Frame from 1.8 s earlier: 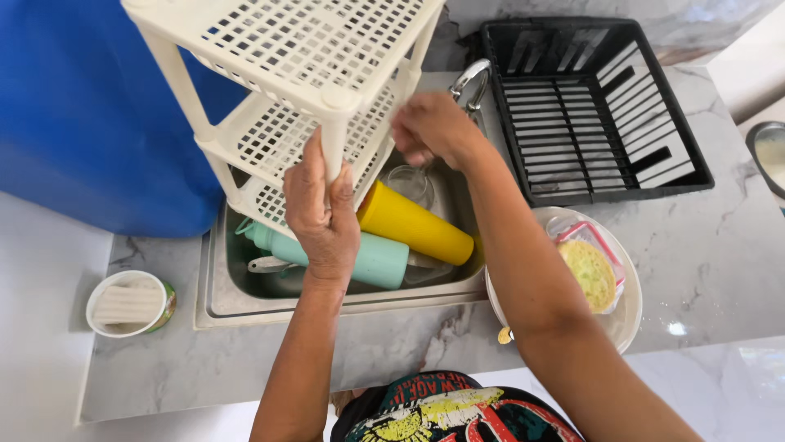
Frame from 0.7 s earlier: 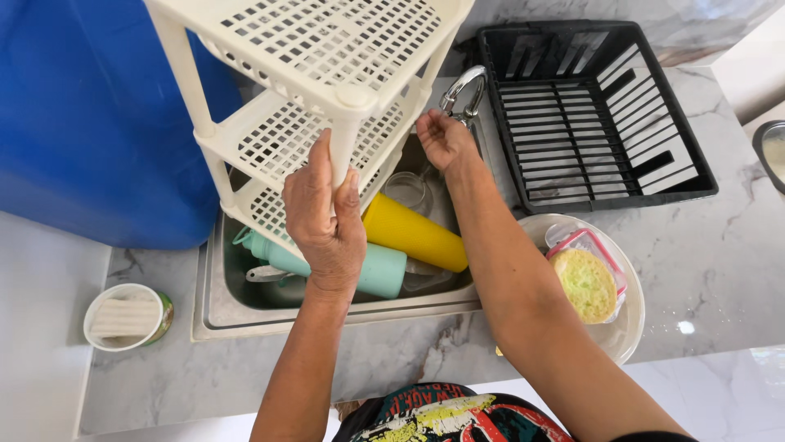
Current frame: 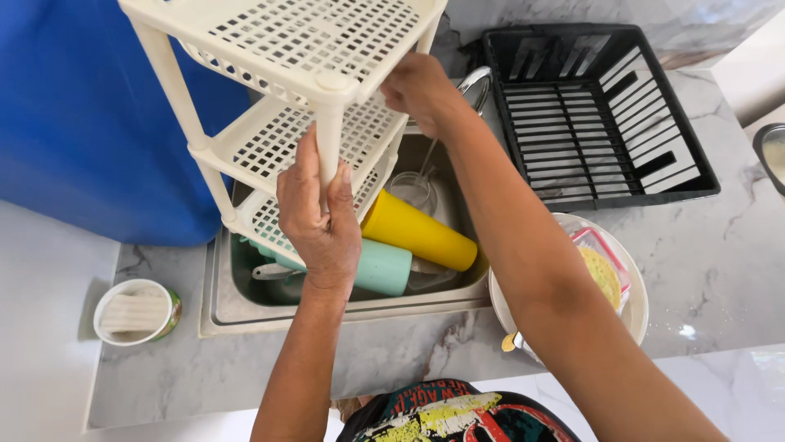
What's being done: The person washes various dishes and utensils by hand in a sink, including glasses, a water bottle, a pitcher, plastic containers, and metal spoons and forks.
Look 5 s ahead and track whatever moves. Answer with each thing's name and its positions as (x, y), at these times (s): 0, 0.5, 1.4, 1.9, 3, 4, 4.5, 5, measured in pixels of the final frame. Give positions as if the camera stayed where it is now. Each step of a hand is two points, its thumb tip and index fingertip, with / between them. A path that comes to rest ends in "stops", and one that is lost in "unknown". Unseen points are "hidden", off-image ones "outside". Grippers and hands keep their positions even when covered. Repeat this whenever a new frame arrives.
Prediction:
cream three-tier plastic rack: (307, 117) (307, 117) (327, 103) (335, 111) (330, 104) (331, 133) (347, 139) (405, 76)
left hand: (343, 176)/(311, 138) (332, 177)/(292, 141) (335, 167)/(284, 138) (328, 179)/(286, 148) (316, 195)/(266, 157) (296, 244)/(294, 228) (246, 244)/(247, 234) (201, 175)/(212, 151)
right hand: (389, 81)/(381, 78) (438, 122)/(432, 126) (445, 116)/(436, 116) (460, 110)/(454, 81) (458, 128)/(452, 116) (455, 151)/(449, 156) (464, 170)/(462, 152) (519, 166)/(512, 144)

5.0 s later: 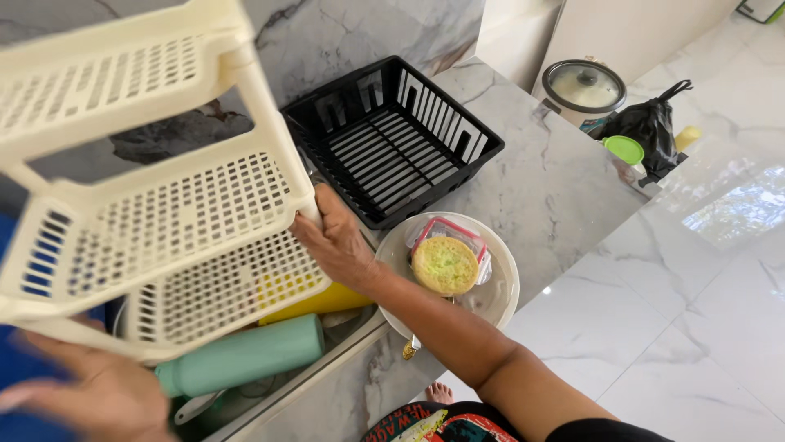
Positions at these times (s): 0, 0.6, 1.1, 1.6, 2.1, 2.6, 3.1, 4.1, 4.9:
cream three-tier plastic rack: (159, 203) (193, 166) (481, 3) (512, 17) (504, 49) (489, 93) (434, 93) stops
yellow tumbler with straw: (313, 296) (313, 296) (313, 296) (313, 296) (313, 296) (313, 296) (313, 296) (307, 293) (307, 281)
left hand: (11, 379)/(27, 346) (109, 336)/(106, 295) (139, 348)/(133, 323) (162, 347)/(141, 331) (176, 341)/(149, 329) (185, 372)/(155, 368) (199, 364)/(160, 365) (283, 281)/(208, 285) (289, 258)/(236, 276)
right hand: (296, 221)/(288, 206) (331, 188)/(337, 187) outside (529, 49)/(537, 57) (513, 98)/(527, 105) (488, 108)/(505, 109) (477, 112)/(469, 108) (300, 189)/(293, 186) (296, 188)/(286, 187)

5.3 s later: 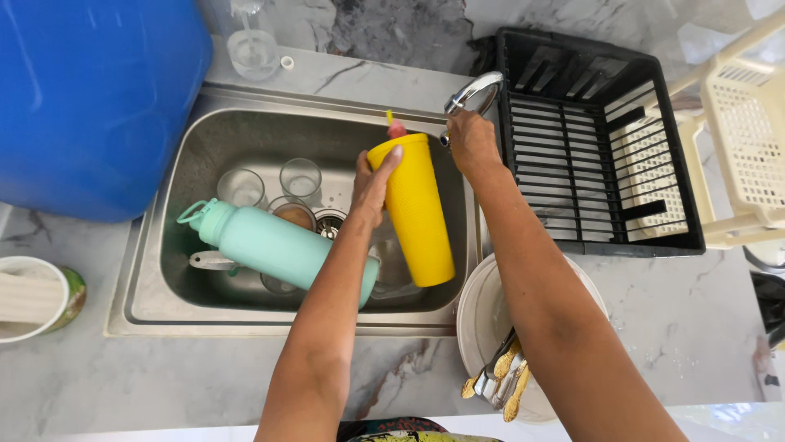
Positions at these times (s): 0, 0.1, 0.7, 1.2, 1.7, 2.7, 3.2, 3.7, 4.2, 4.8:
yellow tumbler with straw: (415, 209) (414, 207) (423, 196) (410, 205) (407, 175) (400, 140) (418, 138) (343, 202) (687, 196) outside
left hand: (409, 145)/(379, 152) (424, 141)/(394, 149) (403, 126)/(391, 150) (420, 148)/(392, 134) (416, 144)/(373, 115) (346, 160)/(307, 86) (270, 173)/(302, 132) (327, 216)/(354, 179) (307, 222)/(315, 192) (288, 221)/(286, 184)
right hand: (445, 115)/(448, 119) (441, 117)/(449, 124) (438, 118)/(451, 120) (437, 116)/(451, 118) (453, 127)/(455, 126) (385, 192)/(440, 112) (386, 222)/(459, 149) (377, 290)/(391, 178) (653, 310)/outside outside

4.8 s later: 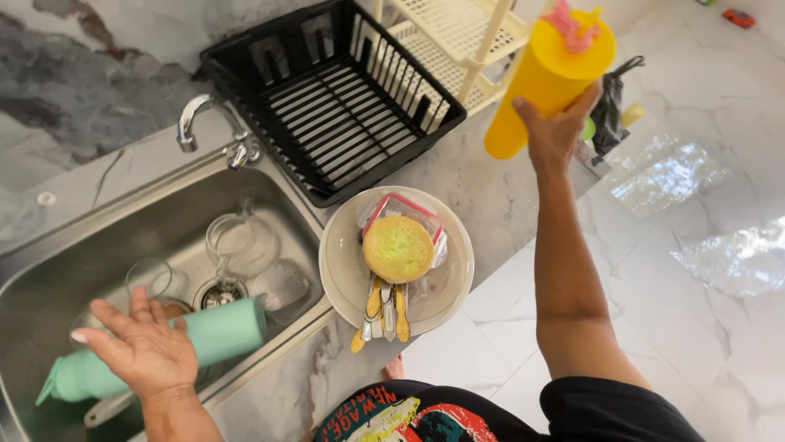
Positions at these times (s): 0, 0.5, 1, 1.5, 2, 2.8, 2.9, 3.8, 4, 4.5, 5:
yellow tumbler with straw: (546, 86) (467, 132) stops
mint green water bottle: (184, 347) (184, 347) (161, 350) (156, 309) (210, 252) (213, 245) (214, 246) (163, 270) (174, 279) (120, 285) (114, 238)
left hand: (79, 351)/(95, 313) (84, 378)/outside (161, 323)/(114, 405) (149, 304)/(114, 317) (201, 237)/(182, 228) (237, 240)/(200, 212) (239, 247)/(201, 216) (141, 258)/(153, 252) (120, 271)/(141, 268) (146, 268)/(82, 257) (121, 310)/(155, 280)

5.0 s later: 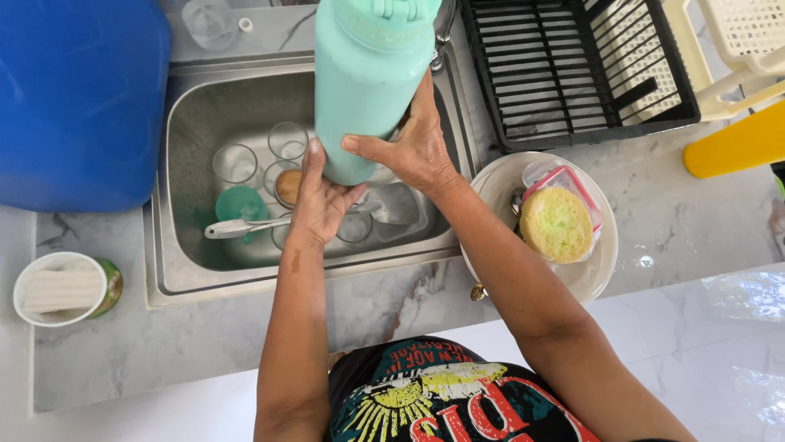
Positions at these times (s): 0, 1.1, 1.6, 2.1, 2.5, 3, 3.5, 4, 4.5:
mint green water bottle: (365, 80) outside outside (776, 134) (771, 130) (710, 155) stops
round yellow sponge: (557, 223) (557, 223) (557, 223) (557, 223) (557, 223) (556, 224) (377, 218) (77, 262) (70, 271)
left hand: (313, 151)/(329, 140) (342, 198)/(332, 187) (341, 201)/(331, 190) (345, 208)/(334, 194) (347, 206)/(336, 194) (450, 196)/(450, 174) (350, 206)/(344, 193) (78, 240)/(76, 243) (282, 214)/(282, 192)
right hand: (346, 147)/(399, 57) (763, 145)/outside (731, 140)/outside (727, 129)/outside (727, 141)/outside (582, 234)/(609, 198) (451, 206)/(454, 161) (649, 202)/(646, 195) (660, 227)/(655, 218)

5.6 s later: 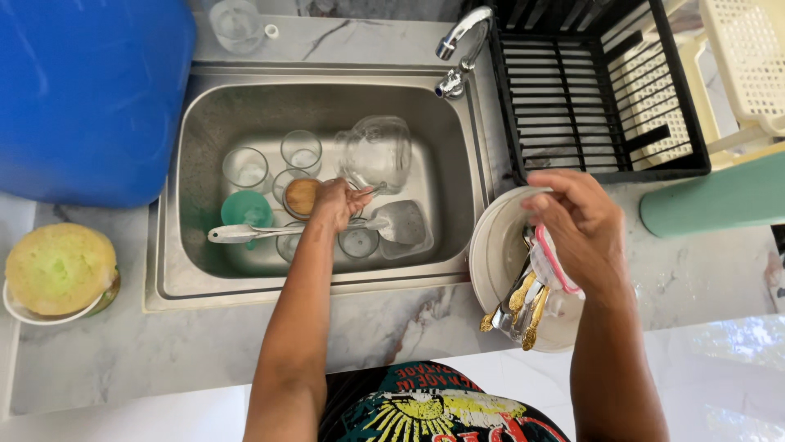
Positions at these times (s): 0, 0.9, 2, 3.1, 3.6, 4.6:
clear glass pitcher: (375, 153) (394, 128) (406, 141) (402, 135) (249, 158) (276, 187)
round wooden lid: (303, 196) (303, 196) (303, 196) (303, 196) (304, 200) (435, 120)
left hand: (350, 184)/(354, 187) (390, 167)/(381, 173) (406, 162)/(391, 164) (387, 182)/(390, 192) (238, 223)/(225, 231) (273, 219)/(261, 230)
right hand: (537, 202)/(532, 187) (443, 76)/(439, 71) (429, 63)/(434, 68) (406, 125)/(433, 106) (304, 194)/(318, 163) (456, 77)/(465, 75)

